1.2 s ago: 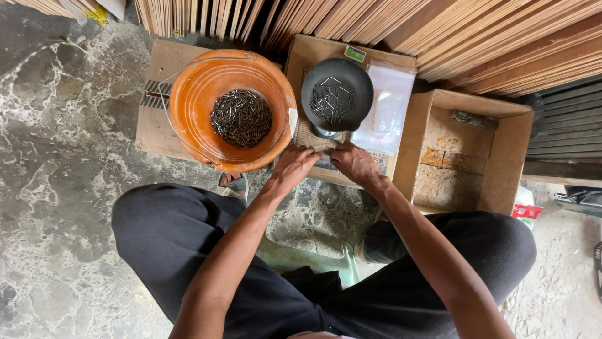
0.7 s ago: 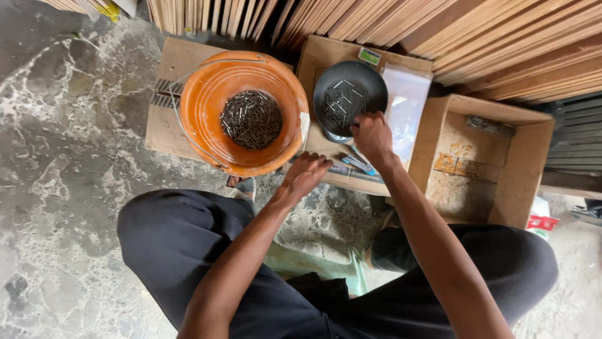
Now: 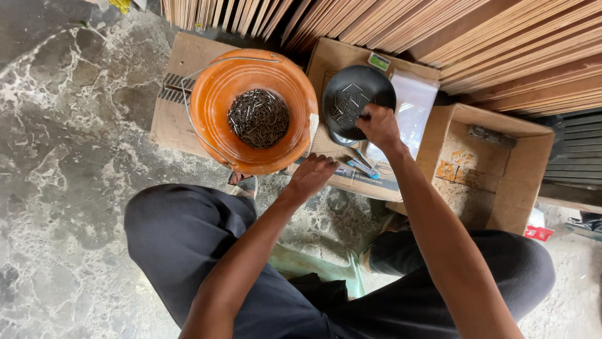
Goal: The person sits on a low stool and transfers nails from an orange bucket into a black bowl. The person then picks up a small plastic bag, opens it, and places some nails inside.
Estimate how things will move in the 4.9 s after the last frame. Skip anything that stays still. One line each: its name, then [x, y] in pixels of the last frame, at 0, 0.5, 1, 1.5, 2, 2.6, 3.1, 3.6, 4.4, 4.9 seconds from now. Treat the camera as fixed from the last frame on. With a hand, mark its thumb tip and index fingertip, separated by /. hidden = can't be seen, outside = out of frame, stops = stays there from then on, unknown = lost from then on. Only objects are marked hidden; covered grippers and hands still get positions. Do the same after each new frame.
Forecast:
pinch of metal nails: [360, 117] [349, 161] [346, 164] [345, 164] hidden hidden hidden hidden hidden hidden
pinch of metal nails: hidden hidden hidden hidden hidden hidden hidden hidden [348, 110] [363, 111]
right hand: [357, 122]/[361, 118] [349, 167]/[345, 162] [343, 168]/[340, 163] [342, 169]/[341, 164] [343, 171]/[340, 167] [344, 177]/[341, 167] [345, 180]/[342, 173] [342, 177]/[339, 166] [346, 119]/[347, 117] [361, 116]/[363, 113]

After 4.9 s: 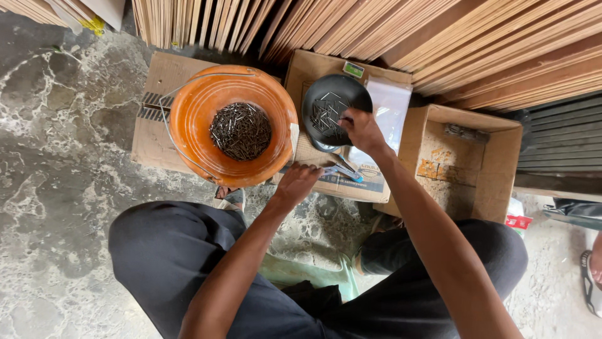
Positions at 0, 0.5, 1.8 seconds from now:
pinch of metal nails: [342, 119] [330, 167] hidden
right hand: [341, 123]/[342, 121] [329, 171]/[326, 167] [334, 131]/[337, 127]

